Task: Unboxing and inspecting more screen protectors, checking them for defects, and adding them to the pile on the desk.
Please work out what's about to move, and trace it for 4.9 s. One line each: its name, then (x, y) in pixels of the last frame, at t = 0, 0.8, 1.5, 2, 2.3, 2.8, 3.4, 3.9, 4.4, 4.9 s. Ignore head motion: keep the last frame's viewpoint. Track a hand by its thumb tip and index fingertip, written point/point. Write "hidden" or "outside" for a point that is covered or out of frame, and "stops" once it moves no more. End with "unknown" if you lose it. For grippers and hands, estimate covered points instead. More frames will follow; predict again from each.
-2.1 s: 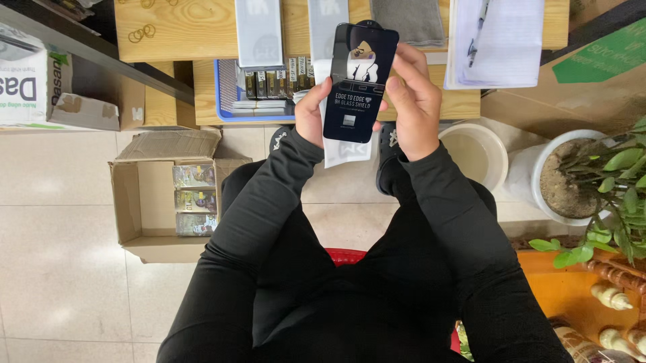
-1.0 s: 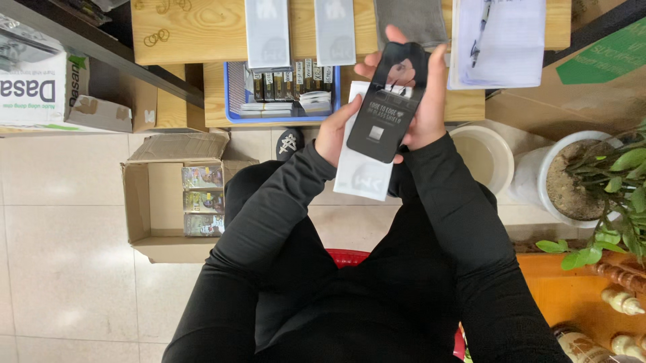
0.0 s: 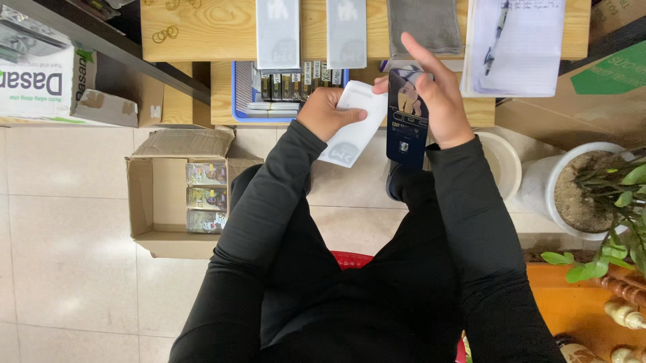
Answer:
black glass screen protector with gorilla print: (408, 115) (407, 117) (444, 79) (449, 80) (447, 84) (429, 84) (377, 123) (362, 137) (368, 125) (336, 108)
white translucent sleeve: (353, 124) (357, 123) (365, 133) (369, 143) (375, 145) (396, 153) (371, 149) (362, 137) (368, 125) (336, 108)
left hand: (366, 119)/(364, 113) (364, 94)/(371, 98) (376, 118)/(375, 121) (383, 130)/(370, 136) (390, 136)/(382, 140) (407, 138)/(411, 131) (384, 117)/(388, 104) (370, 101)/(368, 101) (378, 118)/(378, 107) (301, 49)/(296, 82)
right hand: (421, 82)/(404, 38) (431, 76)/(400, 46) (517, 41)/(442, 39) (522, 39)/(441, 35) (510, 44)/(426, 50) (493, 41)/(408, 34) (409, 79)/(389, 74) (370, 126)/(370, 93) (378, 106)/(382, 96) (334, 149)/(333, 162)

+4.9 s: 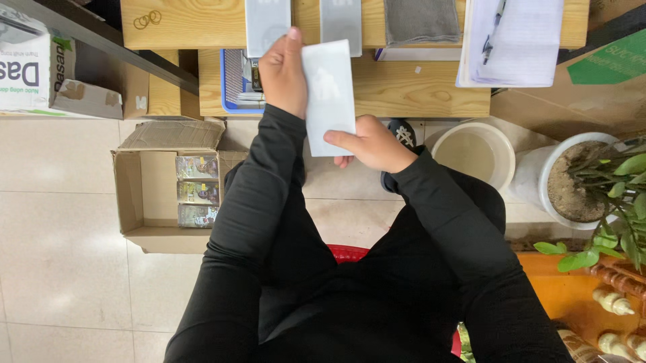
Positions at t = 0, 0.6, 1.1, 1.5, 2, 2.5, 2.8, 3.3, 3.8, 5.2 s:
black glass screen protector with gorilla print: (330, 99) (378, 86) (388, 102) (389, 103) (387, 114) (345, 69) (329, 86) (390, 86) (272, 10) (267, 8)
white translucent sleeve: (330, 99) (378, 86) (388, 102) (389, 103) (387, 114) (345, 69) (329, 86) (390, 86) (272, 10) (267, 8)
left hand: (292, 36)/(289, 72) (361, 77)/(359, 96) (381, 109)/(367, 111) (379, 109)/(362, 112) (382, 115)/(366, 122) (314, 47)/(312, 77) (291, 31)/(292, 59) (380, 99)/(359, 102) (269, 17)/outside (360, 79)/(361, 90)
right hand: (328, 142)/(328, 156) (368, 81)/(365, 96) (413, 54)/(428, 89) (441, 35)/(448, 80) (411, 51)/(444, 86) (343, 110)/(343, 134) (335, 133)/(338, 147) (425, 45)/(415, 64) (432, 43)/(424, 56) (379, 134)/(380, 109)

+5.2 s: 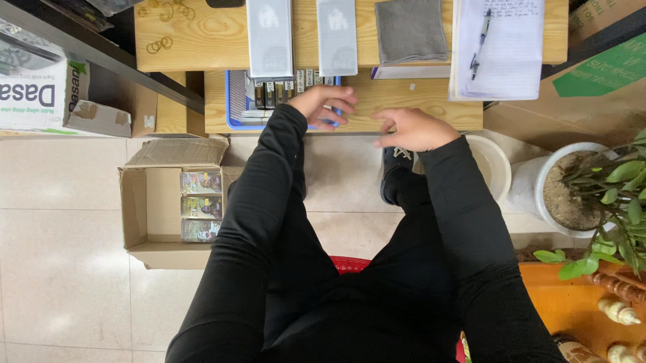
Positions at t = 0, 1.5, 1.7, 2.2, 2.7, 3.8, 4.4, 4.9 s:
black glass screen protector with gorilla print: (337, 35) (332, 92) (331, 91) (336, 72) (332, 64) (419, 102) (472, 77) (383, 122)
white translucent sleeve: (337, 35) (332, 92) (331, 91) (336, 89) (334, 85) (394, 157) (397, 158) (370, 178)
left hand: (356, 94)/(358, 105) (293, 59)/(350, 42) (293, 63)/(368, 76) (302, 65)/(370, 82) (301, 63)/(362, 76) (379, 125)/(426, 146) (389, 130)/(429, 149) (356, 97)/(405, 116)
right hand: (376, 145)/(376, 122) (339, 137)/(336, 147) (337, 136)/(330, 142) (341, 134)/(332, 132) (347, 129)/(339, 132) (480, 63)/(438, 36) (544, 54)/(497, 24) (416, 76)/(374, 71)

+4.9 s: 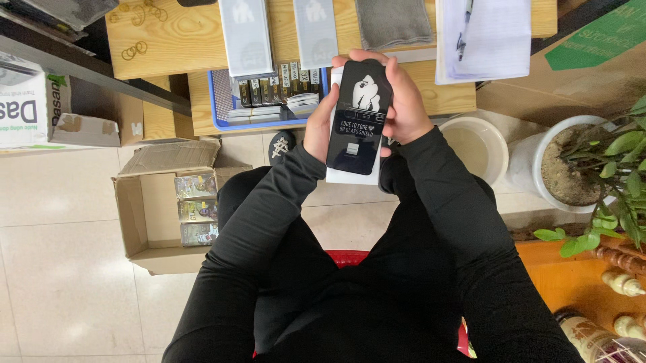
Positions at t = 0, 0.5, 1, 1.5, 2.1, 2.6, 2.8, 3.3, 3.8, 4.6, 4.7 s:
black glass screen protector with gorilla print: (359, 117) (348, 105) (300, 77) (330, 94) (231, 22) (221, 8) (271, 40) (315, 82) (322, 97) (296, 79) (299, 82)
white translucent sleeve: (351, 175) (342, 164) (303, 140) (332, 154) (257, 48) (248, 31) (287, 91) (313, 143) (316, 158) hidden hidden
left hand: (337, 89)/(388, 105) (325, 79)/(365, 84) (267, 57)/(315, 47) (301, 65)/(333, 58) outside outside (240, 9)/(262, 8) (287, 56)/(329, 50) (300, 67)/(329, 59) (261, 54)/(309, 43) (265, 55)/(315, 48)
right hand: (394, 64)/(352, 61) (370, 90)/(361, 43) (311, 162)/(288, 128) (334, 131)/(311, 103) (387, 65)/(370, 42) (370, 72)/(355, 68) (366, 74)/(355, 67) (326, 143)/(309, 97) (330, 132)/(306, 95) (304, 176)/(278, 145) (306, 177)/(278, 147)

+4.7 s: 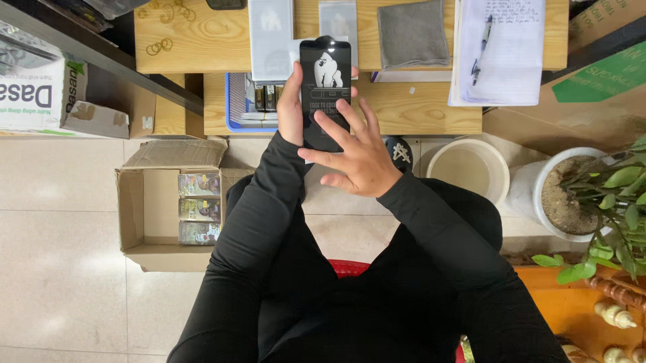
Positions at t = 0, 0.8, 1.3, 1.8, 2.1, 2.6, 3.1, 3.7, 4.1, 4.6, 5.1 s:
black glass screen protector with gorilla print: (326, 95) (357, 130) (331, 99) (363, 132) (364, 128) (359, 121) (359, 117) (297, 80) (285, 73) (308, 79) (300, 78)
white translucent sleeve: hidden (334, 180) (322, 159) (355, 94) (354, 94) (336, 90) (355, 173) (318, 142) (310, 128) (322, 130) (319, 127)
left hand: (297, 67)/(344, 64) (349, 97)/(382, 117) (303, 69)/(351, 74) (359, 106)/(385, 115) (359, 106)/(376, 86) (343, 102)/(372, 92) (337, 95)/(378, 95) (260, 64)/(308, 44) (244, 59)/(282, 34) (266, 60)/(277, 36) (256, 62)/(275, 39)
right hand: (325, 186)/(299, 155) (387, 121)/(369, 72) (331, 181)/(305, 144) (387, 123)/(373, 77) (377, 133)/(383, 78) (387, 116)/(390, 70) (403, 116)/(395, 64) (359, 143)/(334, 113) (355, 160)/(333, 118) (354, 162)/(336, 120) (351, 153)/(345, 113)

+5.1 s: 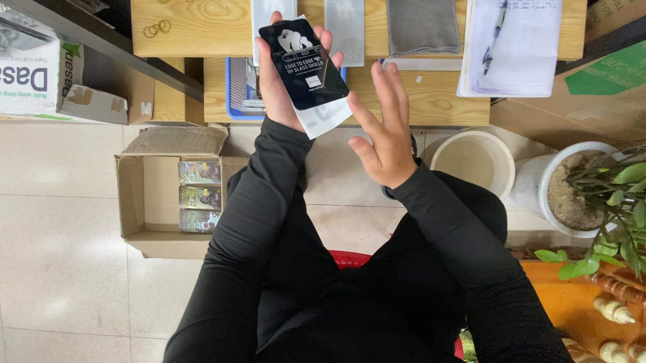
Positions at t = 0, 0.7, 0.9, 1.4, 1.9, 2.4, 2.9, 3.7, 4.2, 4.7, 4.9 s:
black glass screen protector with gorilla print: (304, 64) (314, 67) (311, 67) (313, 67) (327, 75) (368, 120) (355, 102) (413, 86) (417, 75) (413, 75) (412, 78)
white translucent sleeve: (323, 116) (325, 112) (331, 112) (330, 112) (318, 92) (351, 127) (342, 107) (323, 81) (337, 87) stops
left hand: (257, 45)/(278, 20) (274, 51)/(280, 28) (265, 53)/(281, 35) (266, 51)/(281, 33) (316, 45)/(313, 22) (386, 116)/(384, 67) (370, 91)/(352, 43) (319, 58)/(338, 57) (338, 71)/(340, 59) (340, 73)/(343, 61) (337, 62)/(335, 85)
right hand: (356, 143)/(351, 101) (340, 159)/(334, 116) (350, 143)/(347, 100) (348, 148)/(343, 104) (347, 162)/(332, 121) (397, 107)/(378, 69) (356, 114)/(370, 65) (442, 97)/(405, 64) (451, 83)/(409, 54) (452, 82)/(402, 49) (449, 87)/(401, 53)

